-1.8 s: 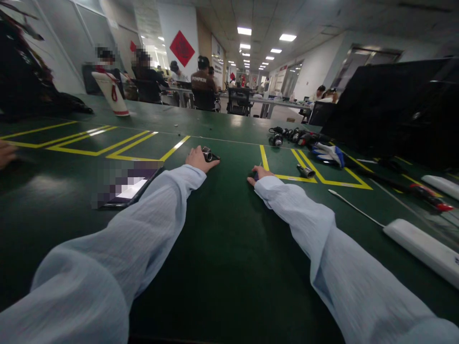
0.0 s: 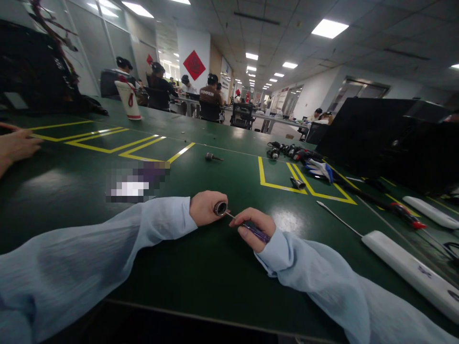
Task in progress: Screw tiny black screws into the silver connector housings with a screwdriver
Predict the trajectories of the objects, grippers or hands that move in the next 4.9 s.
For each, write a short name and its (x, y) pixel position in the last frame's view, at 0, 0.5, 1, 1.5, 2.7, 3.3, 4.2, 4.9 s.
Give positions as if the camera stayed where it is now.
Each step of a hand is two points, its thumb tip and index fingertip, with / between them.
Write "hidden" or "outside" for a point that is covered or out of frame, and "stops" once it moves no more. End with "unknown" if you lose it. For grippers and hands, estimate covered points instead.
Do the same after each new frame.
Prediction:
purple-handled screwdriver: (250, 227) (240, 214) stops
right hand: (239, 229)/(235, 227) (247, 212)/(244, 216) (246, 215)/(242, 219) (244, 215)/(240, 219) (246, 215)/(242, 218) (247, 214)/(244, 217) (245, 217)/(241, 221) (246, 216)/(241, 217)

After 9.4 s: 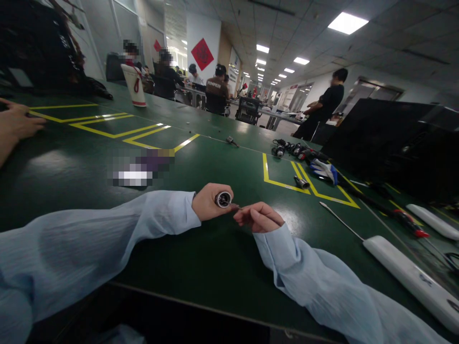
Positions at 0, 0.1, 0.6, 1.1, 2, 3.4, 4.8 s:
purple-handled screwdriver: (241, 208) (241, 209) (244, 208) (258, 208) (250, 201) (258, 175) (256, 171)
silver connector with black tail: (224, 199) (224, 199) (224, 198) (224, 197) (236, 198) (282, 174) (282, 174)
left hand: (237, 208)/(228, 206) (238, 207)/(228, 206) (236, 207)/(229, 204) (240, 211)/(230, 203) (237, 209)/(242, 198) (235, 157)/(228, 154) (235, 142)/(232, 137)
right hand: (251, 212)/(246, 215) (250, 214)/(244, 215) (253, 210)/(247, 212) (263, 197)/(264, 207) (236, 205)/(242, 199) (257, 179)/(252, 178) (254, 180)/(250, 178)

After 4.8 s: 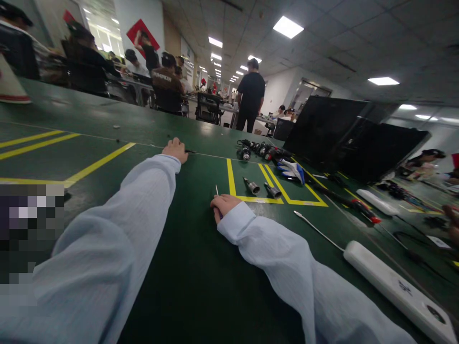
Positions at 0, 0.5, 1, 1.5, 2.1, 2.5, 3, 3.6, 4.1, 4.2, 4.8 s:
purple-handled screwdriver: (218, 196) (216, 199) (217, 230) (216, 229) (210, 211) (209, 212) (209, 214) (211, 211) (207, 216) stops
silver connector with black tail: (182, 149) (190, 180) (170, 227) (168, 237) (160, 231) (161, 230) (161, 231) (161, 228) (165, 235) (163, 235) (168, 235)
left hand: (188, 154)/(183, 147) (194, 182)/(197, 173) (201, 208)/(198, 200) (201, 214)/(196, 211) (199, 207)/(192, 205) (198, 207)/(191, 206) (197, 206)/(191, 205) (198, 206)/(191, 206) (197, 212)/(193, 210) stops
right hand: (216, 211)/(210, 208) (211, 207)/(207, 206) (207, 233)/(206, 234) (204, 228)/(205, 231) (212, 204)/(213, 209) (207, 209)/(211, 211) (209, 208)/(212, 212) (213, 206)/(213, 211) (207, 211)/(209, 218) (211, 209)/(212, 214) (212, 208)/(212, 216)

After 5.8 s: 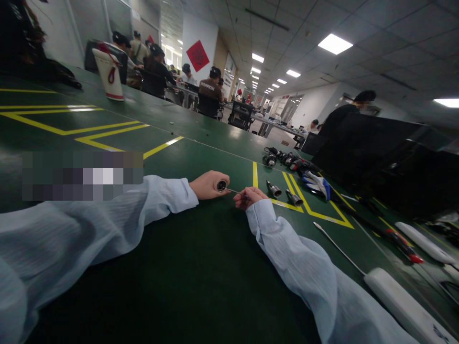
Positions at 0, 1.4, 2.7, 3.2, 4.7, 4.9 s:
right hand: (244, 188)/(244, 194) (244, 187)/(242, 193) (241, 190)/(239, 198) (237, 193)/(234, 200) (241, 191)/(241, 197) (242, 188)/(243, 194)

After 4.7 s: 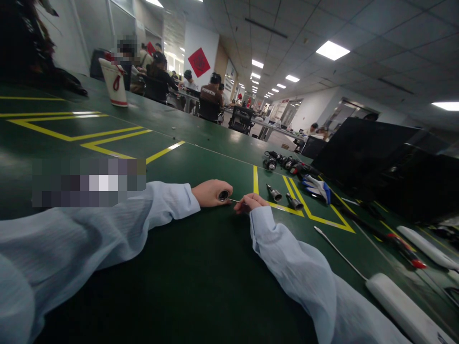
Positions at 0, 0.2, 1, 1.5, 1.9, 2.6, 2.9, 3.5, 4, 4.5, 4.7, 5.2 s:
purple-handled screwdriver: (239, 202) (242, 200) (244, 200) (248, 199) (257, 200) (243, 200) (246, 194) (264, 193) (275, 187) (298, 196) (303, 199) (261, 230)
silver connector with black tail: (224, 195) (224, 192) (223, 189) (223, 191) (225, 192) (236, 197) (241, 197) (259, 191) (265, 195) stops
silver connector with black tail: (294, 203) (294, 203) (294, 203) (294, 203) (294, 203) (294, 203) (294, 203) (294, 203) (294, 203) (292, 201) (300, 202) (248, 228)
left hand: (231, 203)/(227, 199) (232, 200)/(227, 197) (233, 199)/(227, 195) (236, 198)/(229, 195) (233, 195)/(229, 198) (241, 184)/(236, 198) (244, 179)/(244, 197) (253, 193)/(253, 193) (253, 199)/(250, 200) (252, 198)/(250, 199) (251, 199)/(250, 199) (243, 225)/(237, 227)
right hand: (242, 196)/(242, 203) (244, 194)/(244, 200) (245, 192)/(244, 199) (251, 190)/(250, 198) (265, 189)/(262, 199) (229, 198)/(237, 195) (231, 202)/(240, 191) (260, 193)/(257, 190) (272, 189)/(272, 189) (289, 204)/(294, 202) (297, 199)/(304, 199) (238, 231)/(251, 227)

